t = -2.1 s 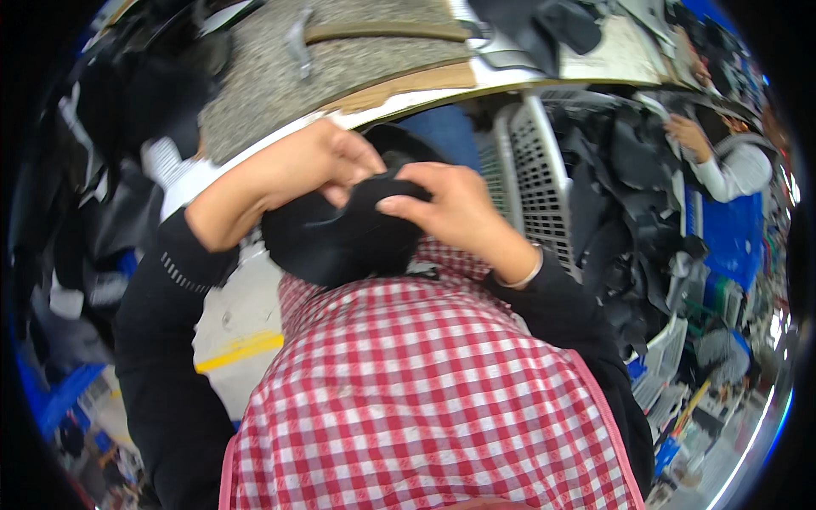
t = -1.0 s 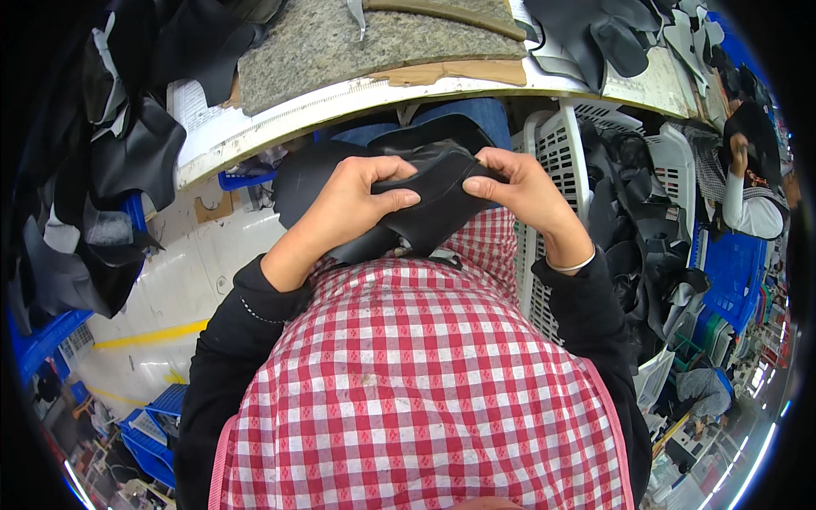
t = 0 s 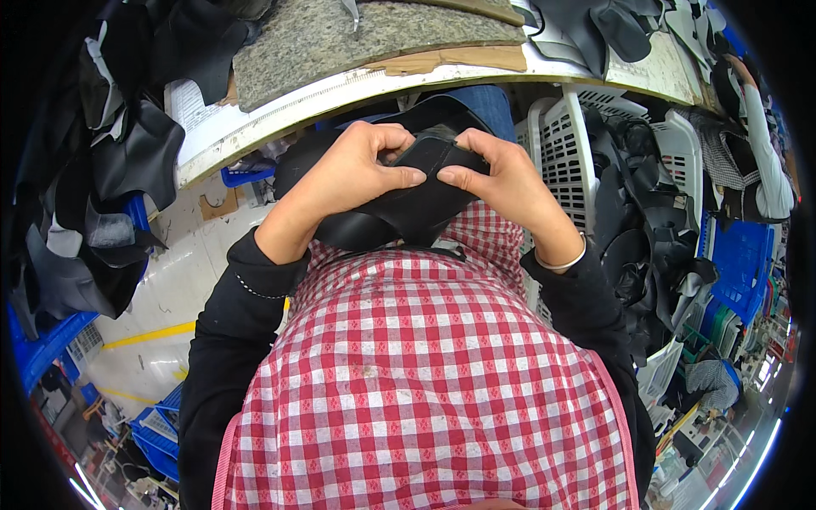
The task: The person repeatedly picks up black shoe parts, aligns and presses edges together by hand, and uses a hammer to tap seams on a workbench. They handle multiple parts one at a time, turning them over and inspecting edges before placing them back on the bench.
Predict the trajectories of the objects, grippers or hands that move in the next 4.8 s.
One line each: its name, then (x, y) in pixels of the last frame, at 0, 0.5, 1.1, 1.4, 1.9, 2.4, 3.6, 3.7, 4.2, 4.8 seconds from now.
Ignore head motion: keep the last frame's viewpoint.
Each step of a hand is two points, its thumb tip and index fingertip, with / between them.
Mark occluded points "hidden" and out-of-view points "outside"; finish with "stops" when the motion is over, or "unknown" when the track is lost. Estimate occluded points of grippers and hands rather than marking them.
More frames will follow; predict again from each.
black leather shoe upper: (395, 185) (408, 183) (358, 163) outside outside outside outside stops
black leather shoe upper: (198, 48) (198, 48) (198, 48) (198, 48) (198, 48) (198, 48) (227, 62) (187, 77) (315, 44) (377, 12)
wooden-handled hammer: (462, 4) (462, 4) (462, 4) (462, 4) (462, 4) (462, 4) outside outside outside outside
left hand: (414, 177)/(412, 169) (403, 204)/(397, 180) (373, 221)/(385, 212) (335, 40)/outside (175, 43)/outside (153, 47)/outside (148, 123)/(159, 112) (137, 144)/(144, 137) (241, 113)/(226, 82) (278, 51)/outside
right hand: (441, 176)/(453, 157) (450, 204)/(458, 183) (454, 231)/(458, 223) (463, 27)/(487, 5) (461, 23)/outside outside (390, 25)/outside (393, 24)/(394, 2) (387, 45)/(381, 5) (410, 68)/(409, 47)

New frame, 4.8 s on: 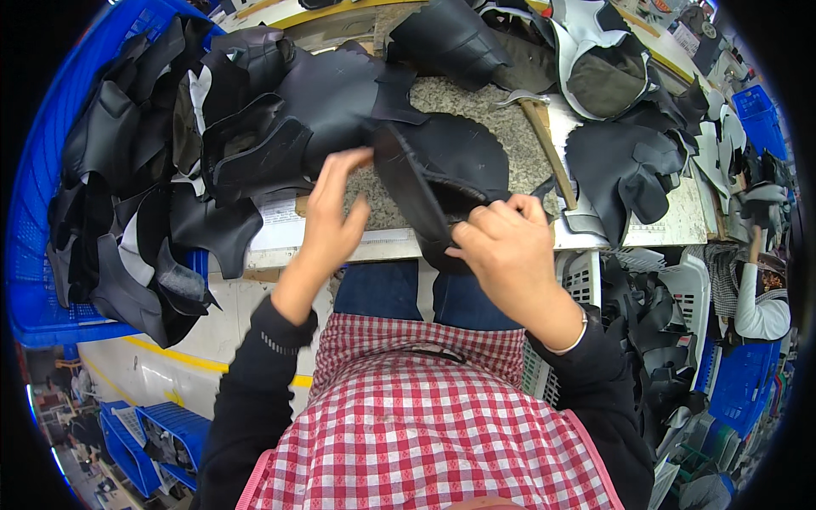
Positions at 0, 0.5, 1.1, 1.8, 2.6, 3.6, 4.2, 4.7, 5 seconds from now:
black leather shoe upper: (444, 178) (623, 152) (489, 177) (480, 213) (445, 193) (462, 170) (450, 206) (429, 228) (429, 234)
left hand: (360, 197)/(374, 152) (347, 97)/(356, 58) (460, 224)/(462, 200) (463, 265)/(461, 244) (388, 251)/(391, 231) (399, 228)/(411, 215) (373, 264)/(390, 256) (386, 288)/(406, 260) (391, 294)/(406, 265)
right hand: (460, 251)/(463, 236) (639, 268)/(665, 247) (562, 233)/(549, 227) (511, 219)/(507, 244) (496, 258)/(469, 286) (493, 211)/(497, 191) (486, 260)/(484, 247) (464, 280)/(456, 263) (463, 286)/(454, 269)

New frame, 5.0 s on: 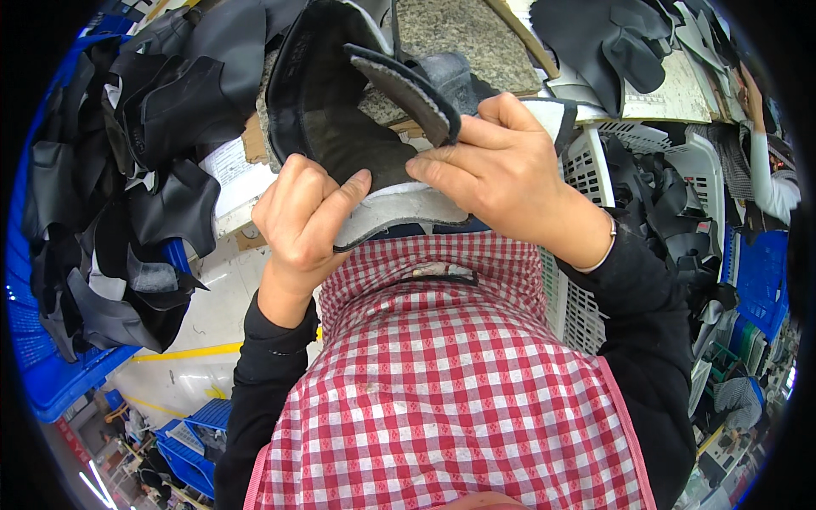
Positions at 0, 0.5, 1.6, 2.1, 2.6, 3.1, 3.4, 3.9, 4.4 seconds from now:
black leather shoe upper: (389, 134) (399, 65) (407, 98) (421, 206) (419, 227) stops
left hand: (358, 212)/(362, 171) (330, 50)/outside (274, 164)/(286, 155) (383, 277)/(400, 223) (383, 262)/(393, 232) (420, 254)/(426, 245) (424, 259)/(431, 242) (418, 263)/(429, 245) (431, 252)/(425, 256)
right hand: (440, 180)/(422, 161) (423, 89)/(426, 72) (460, 121)/(471, 106) (456, 276)/(460, 266) (449, 277)/(451, 272) (450, 248)/(456, 238) (445, 248)/(457, 245) (445, 251)/(460, 250) (451, 249)/(466, 230)

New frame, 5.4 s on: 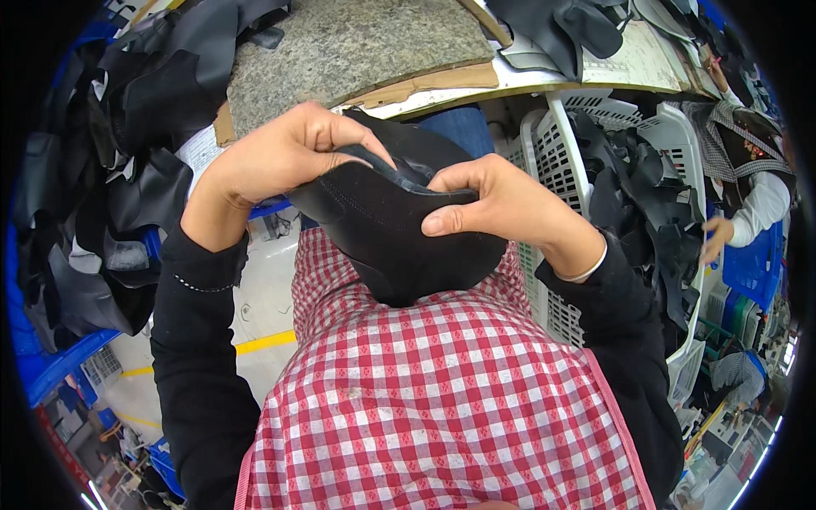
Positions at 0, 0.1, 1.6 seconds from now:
left hand: (369, 174)/(388, 169) (366, 177)/(389, 171) (380, 192)/(400, 182)
right hand: (425, 232)/(425, 217) (421, 235)/(423, 219) (413, 221)/(425, 203)

